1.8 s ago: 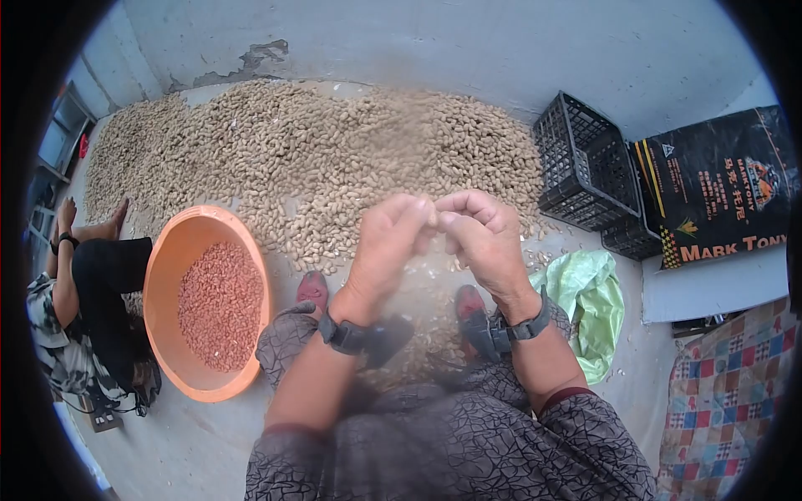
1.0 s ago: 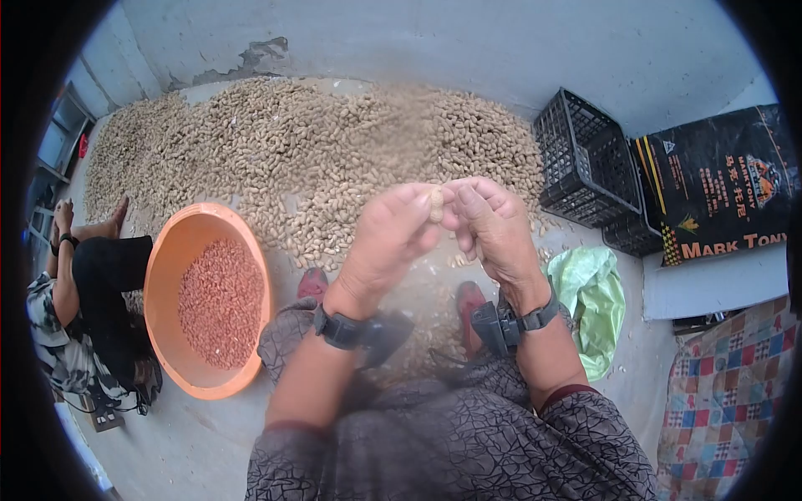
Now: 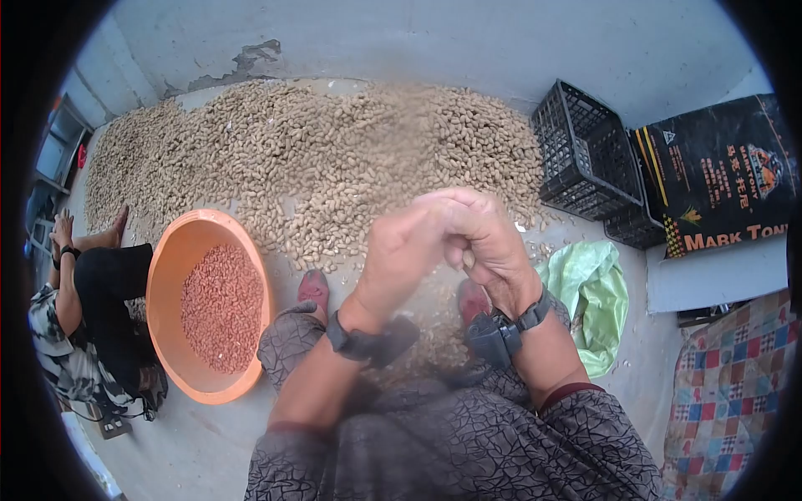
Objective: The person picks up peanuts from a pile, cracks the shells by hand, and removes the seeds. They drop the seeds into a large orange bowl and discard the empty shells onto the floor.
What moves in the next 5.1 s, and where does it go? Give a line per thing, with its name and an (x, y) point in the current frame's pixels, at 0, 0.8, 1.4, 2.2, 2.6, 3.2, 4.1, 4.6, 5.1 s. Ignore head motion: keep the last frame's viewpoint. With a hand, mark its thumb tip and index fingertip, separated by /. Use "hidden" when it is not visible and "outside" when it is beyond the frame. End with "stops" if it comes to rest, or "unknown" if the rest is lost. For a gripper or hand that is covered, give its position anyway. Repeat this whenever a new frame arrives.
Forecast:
peanut in shell: (447, 208) (448, 206) (421, 187) (422, 205) (419, 203) (417, 206) (425, 201) (423, 217) hidden
left hand: (447, 216)/(471, 215) (447, 220)/(469, 211) (407, 196)/(432, 193) (409, 207)/(425, 204) (420, 218)/(415, 211) (401, 193)/(416, 213) (417, 208)/(433, 205) (414, 216)/(431, 213) (404, 195)/(422, 208)
right hand: (439, 203)/(420, 208) (437, 215)/(417, 212) (430, 209)/(418, 208) (429, 210)/(423, 220) (428, 210)/(421, 219) (425, 216)/(428, 215) (437, 209)/(434, 211) (428, 225)/(420, 218) (456, 176)/(428, 218)

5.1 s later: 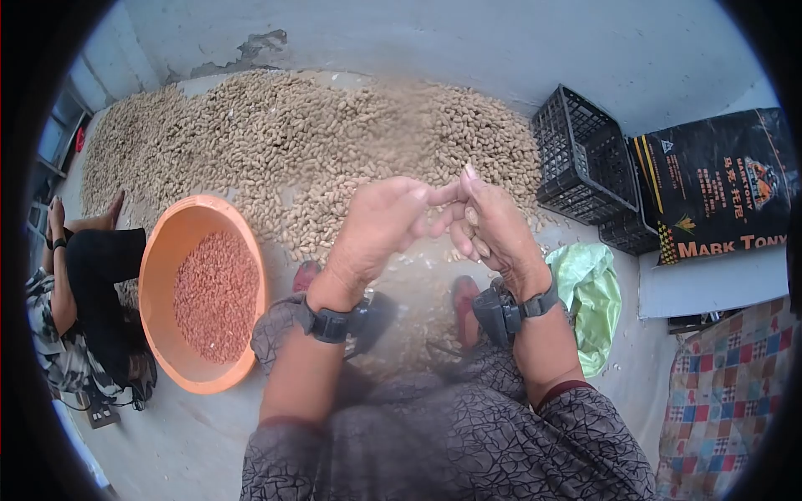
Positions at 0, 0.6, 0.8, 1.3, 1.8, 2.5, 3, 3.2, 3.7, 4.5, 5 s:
peanut in shell: (471, 215) (452, 208) (433, 193) (448, 191) hidden hidden hidden (450, 187) (453, 189) (453, 182) (433, 191)
left hand: (418, 182)/(434, 195) (434, 196)/(440, 201) (411, 182)/(420, 192) (417, 183)/(433, 194) (442, 199)/(467, 197) (449, 197)/(468, 193) (439, 190)/(463, 184) (431, 188)/(451, 179) (436, 192)/(459, 188) (448, 196)/(459, 182) (423, 194)/(439, 185)
right hand: (468, 167)/(438, 206) (466, 169)/(436, 201) (461, 183)/(441, 194) (442, 198)/(440, 194) (445, 208)/(439, 207) (450, 199)/(438, 198) (451, 186)/(439, 190) (445, 193)/(432, 192) (451, 196)/(436, 197) (463, 182)/(451, 196) (439, 194)/(434, 207)

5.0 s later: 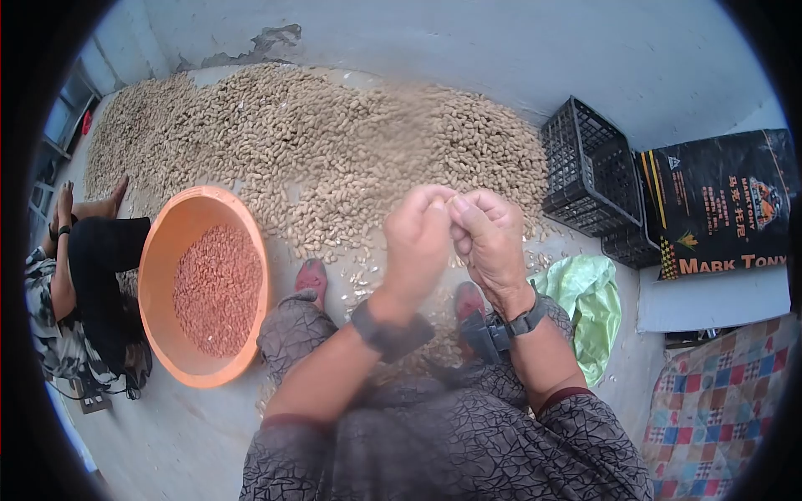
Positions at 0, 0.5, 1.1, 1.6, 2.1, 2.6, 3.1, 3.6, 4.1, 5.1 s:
handful of unshelled peanuts: hidden hidden hidden (476, 226) (477, 238) (479, 249) (484, 247) hidden hidden hidden
left hand: (441, 201)/(457, 193) (441, 197)/(458, 195) (424, 181)/(452, 194) (432, 180)/(446, 202) (445, 186)/(452, 192) (437, 184)/(448, 184) (454, 201)/(450, 208) (429, 185)/(439, 203) stops
right hand: (457, 202)/(451, 215) (462, 200)/(456, 215) (456, 210)/(448, 206) (451, 216)/(453, 197) (477, 193)/(472, 196) (458, 203)/(454, 208) (465, 209)/(462, 219) (456, 218)/(451, 222) (446, 203)/(445, 209) (450, 213)/(447, 207)

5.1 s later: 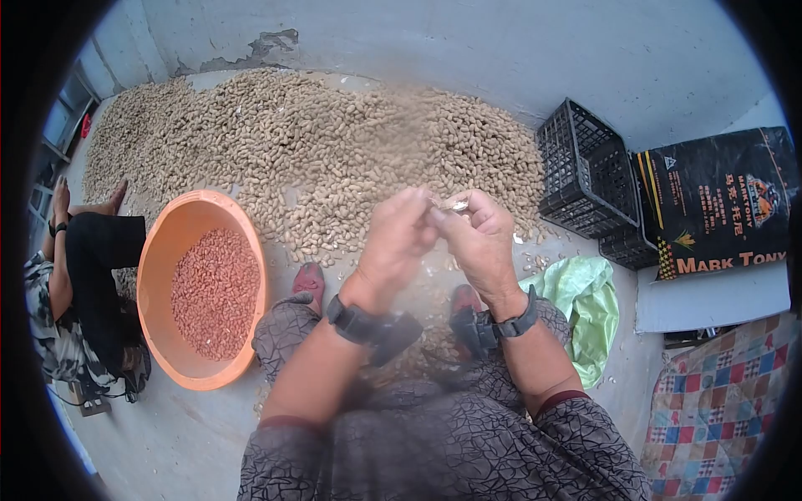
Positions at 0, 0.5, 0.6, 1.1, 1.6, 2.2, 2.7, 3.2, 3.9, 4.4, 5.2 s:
peanut in shell: (454, 205) (437, 198) (434, 199) (440, 203) hidden hidden hidden hidden hidden hidden hidden
peanut in shell: hidden hidden hidden hidden (473, 224) (462, 235) (438, 203) (434, 200) (457, 201) (467, 210) (484, 224)
handful of unshelled peanuts: hidden hidden hidden hidden (484, 250) (469, 253) (474, 231) (478, 212) hidden hidden hidden
left hand: (423, 193)/(431, 203) (415, 188)/(431, 187) (421, 187)/(441, 185) (431, 196)/(442, 210) (455, 208)/(466, 206) (463, 222)/(462, 234) (429, 188)/(444, 207) (425, 191)/(435, 201) (451, 203)/(471, 204) (460, 207)/(477, 220) (481, 217)/(484, 221)
right hand: (443, 215)/(440, 210) (452, 213)/(446, 198) (448, 210)/(438, 198) (449, 213)/(442, 211) (477, 182)/(449, 210) (468, 184)/(438, 217) (452, 196)/(447, 207) (491, 180)/(471, 187) (455, 204)/(437, 199) (461, 210)/(436, 204) (460, 209)/(442, 205)

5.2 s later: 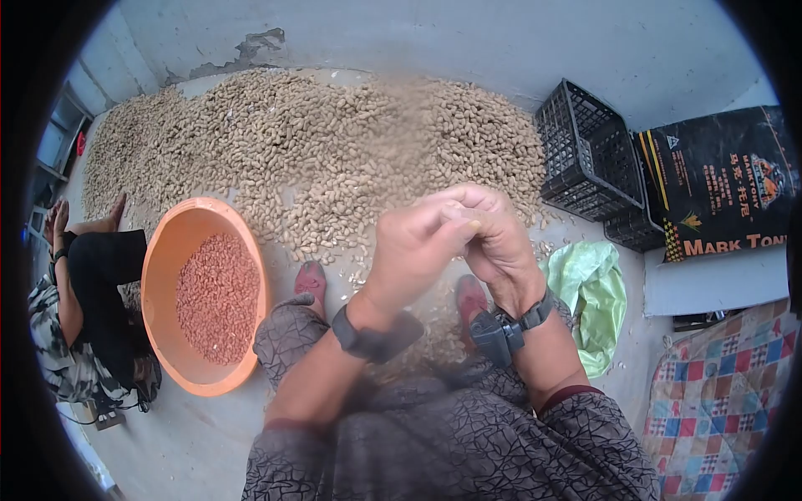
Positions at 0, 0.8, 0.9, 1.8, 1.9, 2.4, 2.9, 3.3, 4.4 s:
peanut in shell: (474, 223) (455, 201) (457, 205) (464, 217) (466, 215) (456, 202) (457, 201) (441, 206) (429, 201)
left hand: (470, 216)/(474, 219) (446, 218)/(468, 184) (443, 226)/(468, 190) (467, 216)/(477, 216) (468, 214)/(479, 216) (444, 205)/(468, 200) (454, 207)/(468, 218) (437, 204)/(458, 210) (411, 197)/(437, 198)
right hand: (447, 207)/(429, 204) (455, 203)/(428, 204) (451, 210)/(428, 210) (450, 205)/(437, 208) (451, 199)/(437, 204) (446, 206)/(432, 212) (448, 209)/(438, 218) (434, 217)/(422, 216) (439, 204)/(431, 220)

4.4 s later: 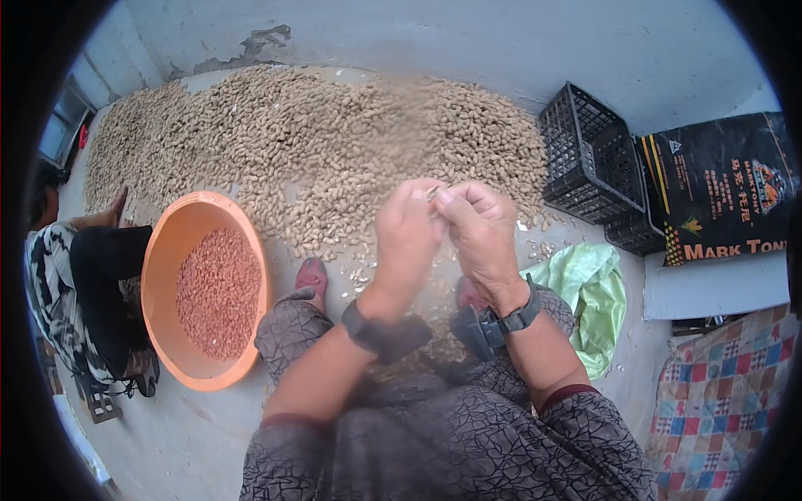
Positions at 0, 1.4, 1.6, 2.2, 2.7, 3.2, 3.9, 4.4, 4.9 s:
peanut in shell: (435, 192) (449, 194) (446, 206) (445, 236) hidden hidden hidden hidden hidden
left hand: (417, 188)/(443, 190) (444, 203)/(452, 201) (441, 210)/(453, 210) (443, 242)/(447, 247) (384, 230)/(398, 247) (388, 269)/(406, 278) (341, 240)/(360, 246) (340, 245)/(362, 250) (335, 245)/(357, 251)
right hand: (445, 195)/(437, 210) (457, 201)/(448, 190) (461, 214)/(451, 208) (456, 244)/(445, 234) (459, 271)/(457, 280) (410, 315)/(412, 319) (407, 306)/(407, 305) stops

